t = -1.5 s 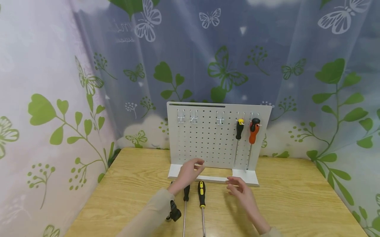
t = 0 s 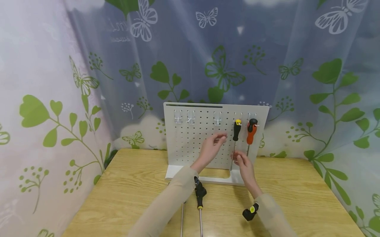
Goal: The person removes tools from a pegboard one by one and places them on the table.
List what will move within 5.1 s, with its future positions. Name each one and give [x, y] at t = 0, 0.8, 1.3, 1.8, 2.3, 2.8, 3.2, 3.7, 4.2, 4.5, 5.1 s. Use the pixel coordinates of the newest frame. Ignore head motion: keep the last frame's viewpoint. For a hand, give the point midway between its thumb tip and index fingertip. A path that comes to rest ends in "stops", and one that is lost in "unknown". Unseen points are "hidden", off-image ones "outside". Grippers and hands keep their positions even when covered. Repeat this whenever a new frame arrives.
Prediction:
black screwdriver with yellow cap: [236, 139] [236, 140] [237, 142] [239, 143] [240, 144] [240, 144] [239, 147] [233, 159] [227, 174] [224, 183] [222, 197]
left hand: [224, 134] [232, 130] [233, 130] [234, 131] [236, 132] [237, 132] [235, 136] [230, 144] [224, 159] [221, 168] [219, 183]
right hand: [233, 151] [231, 155] [232, 157] [234, 159] [236, 161] [237, 162] [234, 166] [230, 177] [225, 192] [224, 199] [222, 214]

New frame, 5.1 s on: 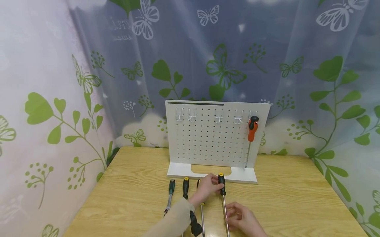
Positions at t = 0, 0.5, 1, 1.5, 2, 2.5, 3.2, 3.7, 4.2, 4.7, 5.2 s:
left hand: [220, 180] [219, 186] [219, 186] [218, 184] [219, 184] [218, 182] [220, 158] [231, 139] [239, 133] [243, 132] [246, 129]
right hand: [223, 210] [222, 216] [222, 216] [222, 216] [222, 215] [225, 208] [238, 177] [252, 152] [249, 149] [248, 153] [245, 157]

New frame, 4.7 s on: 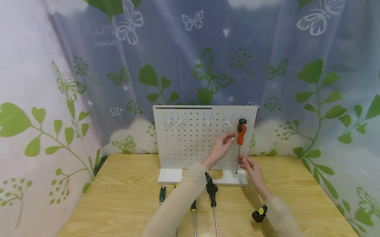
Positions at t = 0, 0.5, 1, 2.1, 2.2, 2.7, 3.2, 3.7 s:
orange and black screwdriver: [240, 142] [241, 142] [242, 144] [250, 148] [250, 149] [249, 157] [245, 168] [243, 182]
left hand: [233, 135] [235, 132] [237, 133] [244, 137] [244, 137] [243, 145] [239, 151] [236, 165]
right hand: [239, 156] [236, 159] [238, 162] [244, 168] [244, 168] [244, 177] [242, 189] [243, 204]

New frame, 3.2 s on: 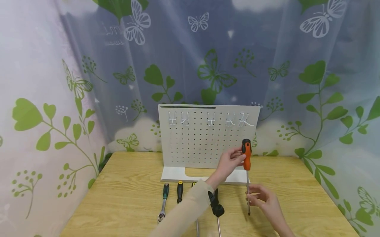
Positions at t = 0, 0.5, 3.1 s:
orange and black screwdriver: [247, 167] [245, 180] [241, 207]
left hand: [242, 150] [238, 164] [238, 197]
right hand: [244, 188] [244, 201] unknown

